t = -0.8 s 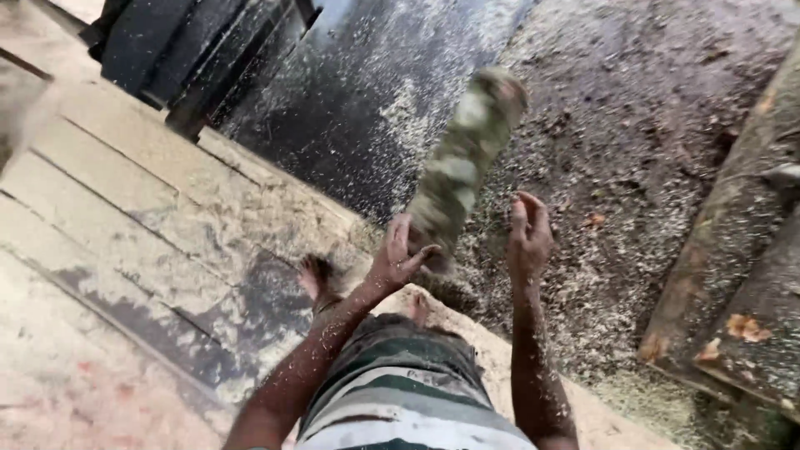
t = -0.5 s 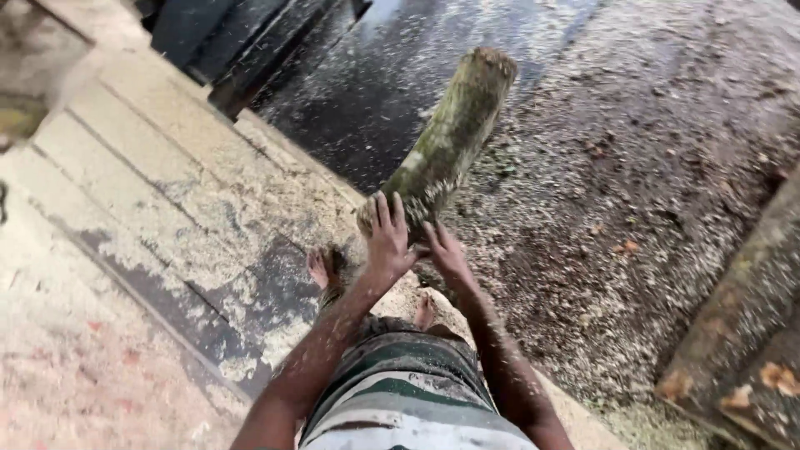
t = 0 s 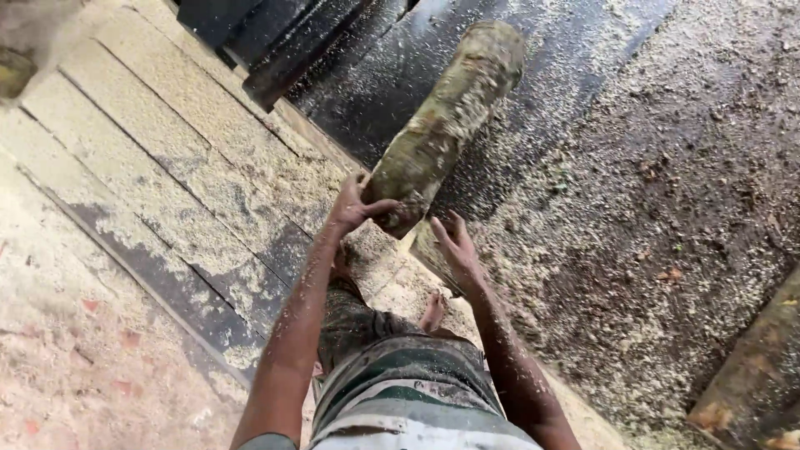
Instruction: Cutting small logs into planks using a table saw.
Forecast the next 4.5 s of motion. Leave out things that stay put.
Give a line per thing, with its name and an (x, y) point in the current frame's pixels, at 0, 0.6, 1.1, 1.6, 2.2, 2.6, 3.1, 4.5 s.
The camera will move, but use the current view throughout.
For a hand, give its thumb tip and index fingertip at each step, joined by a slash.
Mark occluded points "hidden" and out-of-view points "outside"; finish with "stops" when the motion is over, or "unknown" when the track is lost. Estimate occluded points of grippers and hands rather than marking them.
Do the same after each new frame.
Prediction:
short mossy log: (444, 125) (477, 141) (476, 177) (437, 192) (416, 185) (438, 158) (452, 129) (487, 97)
left hand: (395, 208)/(364, 175) (429, 225)/(427, 218) (413, 234)/(422, 242) (367, 238)/(357, 240) (345, 261)/(341, 219) (372, 240)/(369, 209) (391, 211)/(389, 192) (450, 157)/(431, 159)
right hand: (436, 223)/(449, 212) (438, 221)/(477, 220) (422, 241)/(460, 236) (376, 244)/(391, 243) (369, 233)/(395, 233) (392, 210)/(416, 212) (408, 176)/(433, 182) (477, 148)/(486, 155)

